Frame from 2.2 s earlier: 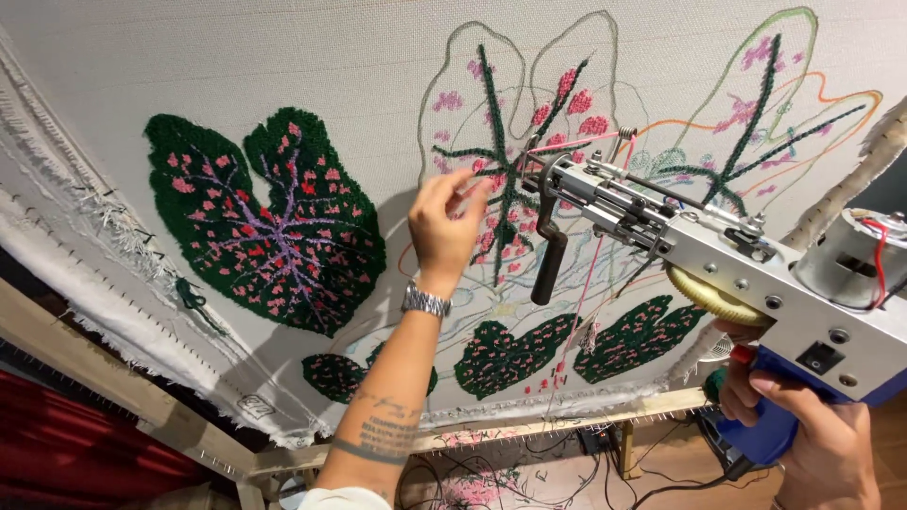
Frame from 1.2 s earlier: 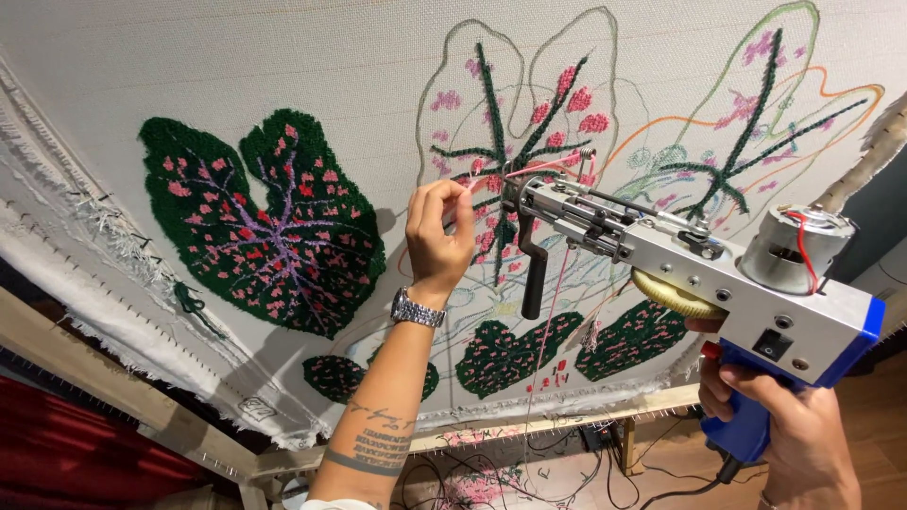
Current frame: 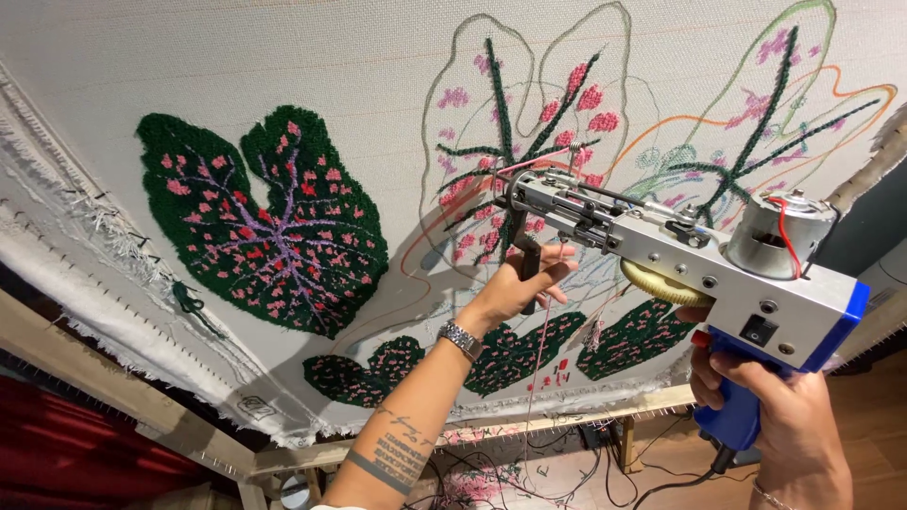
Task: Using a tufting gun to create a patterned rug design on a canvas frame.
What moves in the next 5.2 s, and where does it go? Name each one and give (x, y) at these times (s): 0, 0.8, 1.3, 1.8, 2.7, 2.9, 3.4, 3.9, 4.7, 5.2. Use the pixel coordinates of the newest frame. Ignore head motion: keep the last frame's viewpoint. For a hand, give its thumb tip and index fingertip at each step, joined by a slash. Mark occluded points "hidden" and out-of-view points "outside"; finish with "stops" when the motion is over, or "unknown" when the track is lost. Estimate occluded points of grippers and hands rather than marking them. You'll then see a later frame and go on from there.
silver and blue tufting gun: (697, 272) (700, 274) (671, 260) (650, 256) (686, 277) (723, 292) (708, 287) (703, 272) (651, 265) (669, 268)
pink yarn strand: (539, 159) (540, 160) (534, 150) (539, 144) (548, 151) (559, 163) (551, 172) (551, 160) (542, 147) (551, 149)
left hand: (560, 269)/(572, 251) (568, 260)/(577, 268) (558, 249)/(562, 246) (550, 236)/(554, 236) (573, 257)/(574, 251) (587, 266)/(596, 269) (586, 285)/(586, 290) (586, 278)/(588, 271) (561, 245)/(562, 240) (566, 242)/(567, 235)
right hand: (723, 363)/(706, 323) (723, 364)/(702, 327) (685, 343)/(680, 303) (657, 329)/(648, 305) (703, 362)/(684, 326) (740, 385)/(720, 347) (733, 383)/(706, 339) (726, 370)/(699, 328) (664, 337)/(659, 312) (680, 339)/(675, 309)

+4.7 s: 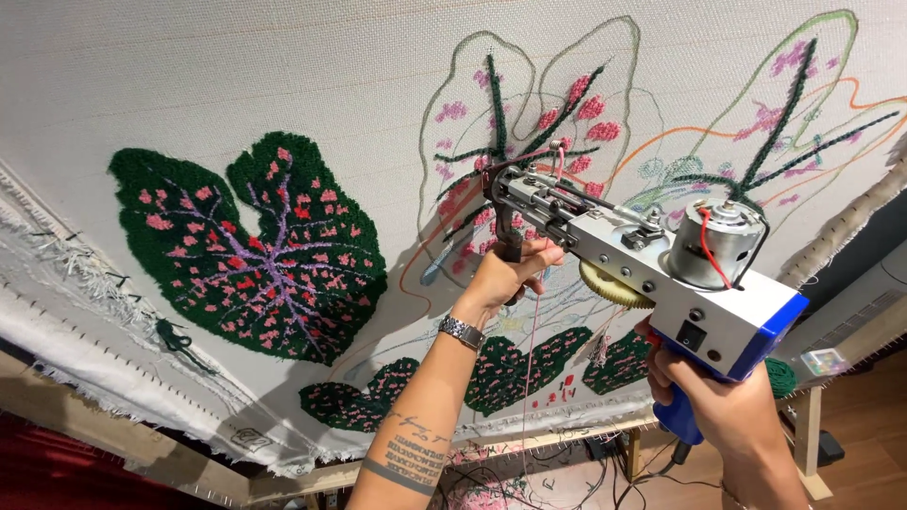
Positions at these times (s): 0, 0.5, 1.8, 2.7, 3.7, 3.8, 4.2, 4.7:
silver and blue tufting gun: (648, 276) (667, 280) (779, 316) (726, 324) (671, 288) (660, 286) (642, 283) (651, 281)
pink yarn strand: (531, 156) (541, 159) (598, 151) (548, 183) (542, 168) stops
left hand: (554, 256)/(554, 248) (559, 253)/(560, 244) (461, 189)/(496, 192) (503, 250)/(519, 246) (565, 262)/(574, 261) (561, 260)/(564, 257) (550, 255)/(549, 252) (548, 248)/(552, 242)
right hand: (664, 355)/(657, 327) (680, 358)/(674, 324) (813, 440)/(784, 380) (761, 433)/(734, 370) (695, 385)/(687, 337) (680, 378)/(671, 336) (654, 372)/(647, 351) (658, 367)/(647, 348)

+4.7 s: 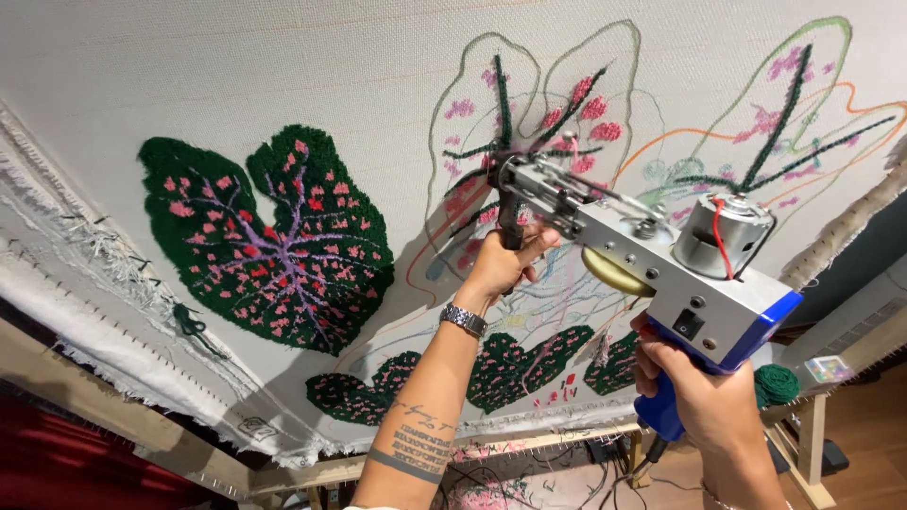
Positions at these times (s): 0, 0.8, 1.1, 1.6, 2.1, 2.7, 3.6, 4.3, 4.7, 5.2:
silver and blue tufting gun: (649, 266) (728, 303) (705, 299) (685, 277) (649, 270) (677, 276) (765, 318) (793, 326) (763, 324) (735, 311)
pink yarn strand: (544, 153) (564, 166) (554, 181) (551, 160) (545, 150) (559, 150) (590, 164) (629, 169) (585, 185) (558, 191)
left hand: (551, 237)/(556, 232) (593, 278)/(602, 277) (583, 286)/(590, 286) (583, 269)/(582, 264) (565, 246)/(563, 245) (569, 243)/(573, 236) (618, 278)/(623, 272) (512, 207)/(522, 208) (587, 287)/(601, 267) (582, 297)/(594, 285)
right hand: (653, 344)/(643, 328) (752, 402)/(735, 374) (727, 394)/(706, 353) (708, 362)/(702, 335) (665, 349)/(660, 324) (683, 362)/(672, 334) (771, 415)/(765, 389) (813, 435)/(797, 388) (791, 434)/(766, 389) (765, 407)/(735, 378)

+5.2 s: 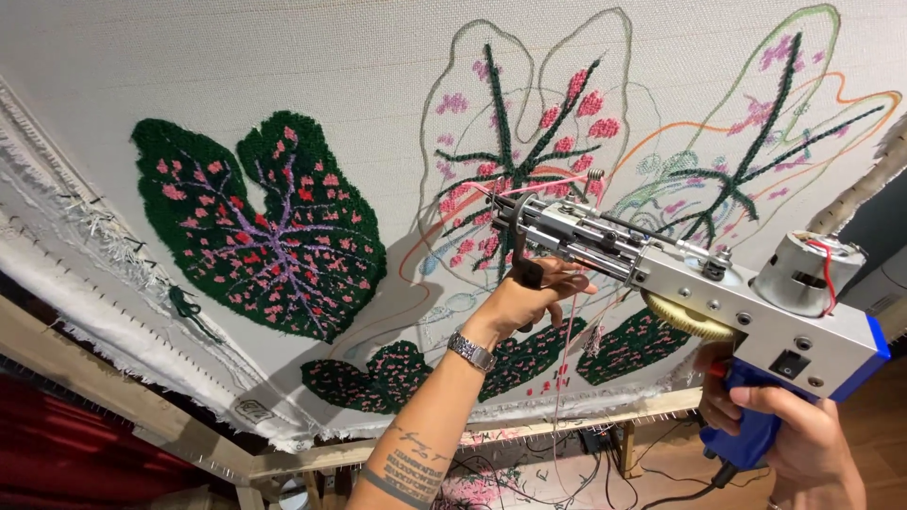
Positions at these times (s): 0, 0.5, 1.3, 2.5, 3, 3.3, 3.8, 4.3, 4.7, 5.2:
silver and blue tufting gun: (720, 300) (719, 296) (699, 276) (643, 266) (669, 276) (732, 300) (774, 300) (791, 313) (765, 318) (750, 320)
pink yarn strand: (550, 184) (556, 174) (547, 162) (539, 145) (547, 145) (568, 165) (599, 147) (621, 152) (590, 171) (568, 183)
left hand: (572, 287)/(584, 276) (578, 264)/(580, 261) (572, 251)/(567, 256) (552, 228)/(558, 229) (563, 237)/(570, 227) (599, 264)/(612, 263) (601, 260)/(618, 250) (516, 197)/(531, 201) (589, 300)/(607, 264) (595, 295)/(592, 276)
right hand: (749, 394)/(721, 367) (742, 384)/(718, 352) (719, 365)/(700, 333) (642, 346)/(638, 324) (675, 363)/(659, 330) (755, 403)/(737, 364) (793, 412)/(752, 366) (814, 428)/(776, 389) (788, 423)/(764, 381) (769, 409)/(741, 374)

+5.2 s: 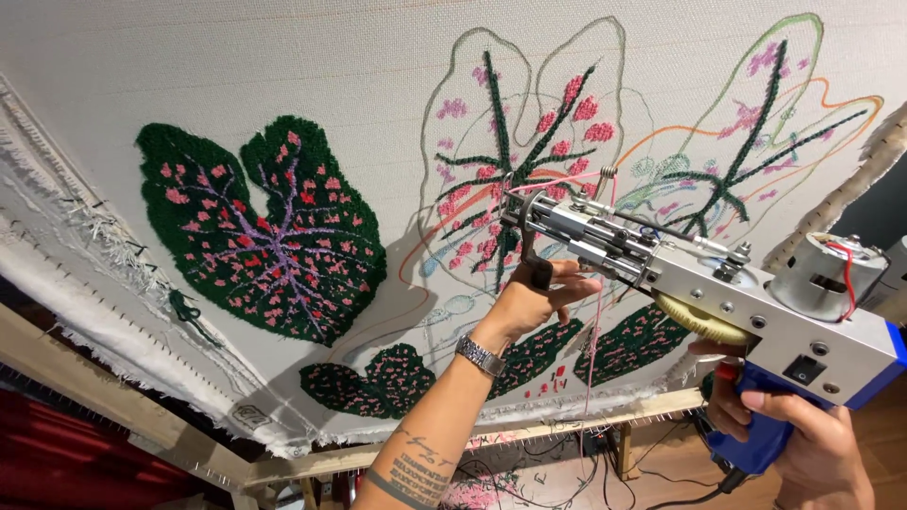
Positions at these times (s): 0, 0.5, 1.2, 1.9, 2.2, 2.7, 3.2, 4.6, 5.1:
silver and blue tufting gun: (734, 309) (711, 283) (695, 262) (635, 276) (637, 270) (669, 285) (739, 307) (729, 294) (702, 266)
pink yarn strand: (560, 180) (553, 166) (548, 156) (532, 154) (530, 152) (541, 154) (573, 172) (561, 173) (554, 161)
left hand: (587, 288)/(584, 270) (588, 260)/(586, 256) (583, 251)/(565, 241) (559, 240)/(562, 242) (559, 237)/(565, 231) (573, 253)/(578, 234) (614, 282)/(627, 272) (598, 278)/(600, 274) (590, 256)/(589, 256)
right hand: (753, 393)/(727, 362) (734, 378)/(711, 347) (713, 354)/(690, 327) (638, 355)/(635, 319) (647, 348)/(645, 319) (681, 367)/(678, 334) (773, 411)/(754, 362) (762, 389)/(736, 346) (728, 360)/(703, 320)

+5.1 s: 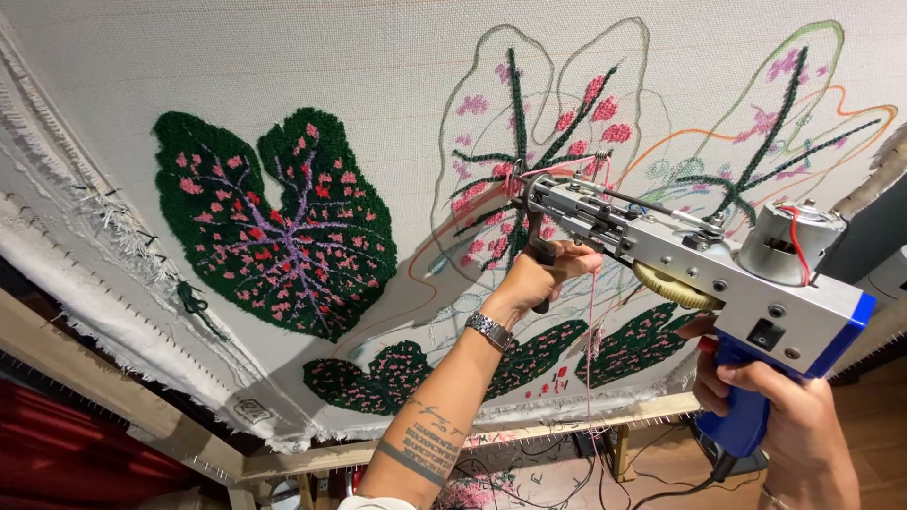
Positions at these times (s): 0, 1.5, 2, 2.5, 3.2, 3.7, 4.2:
silver and blue tufting gun: (709, 276) (650, 272) (662, 270) (748, 306) (748, 303) stops
pink yarn strand: (563, 166) (557, 153) (563, 142) (594, 165) stops
left hand: (596, 262)/(594, 262) (570, 239)/(571, 246) (570, 233)/(565, 239) (602, 262)/(601, 244) (518, 181)/(512, 184) (534, 207)/(515, 203) (516, 178)/(509, 172)
right hand: (734, 372)/(708, 330) (661, 353)/(658, 330) (669, 350)/(666, 318) (774, 417)/(752, 375) (771, 405)/(749, 357) (773, 403)/(746, 359) (775, 398)/(750, 355)

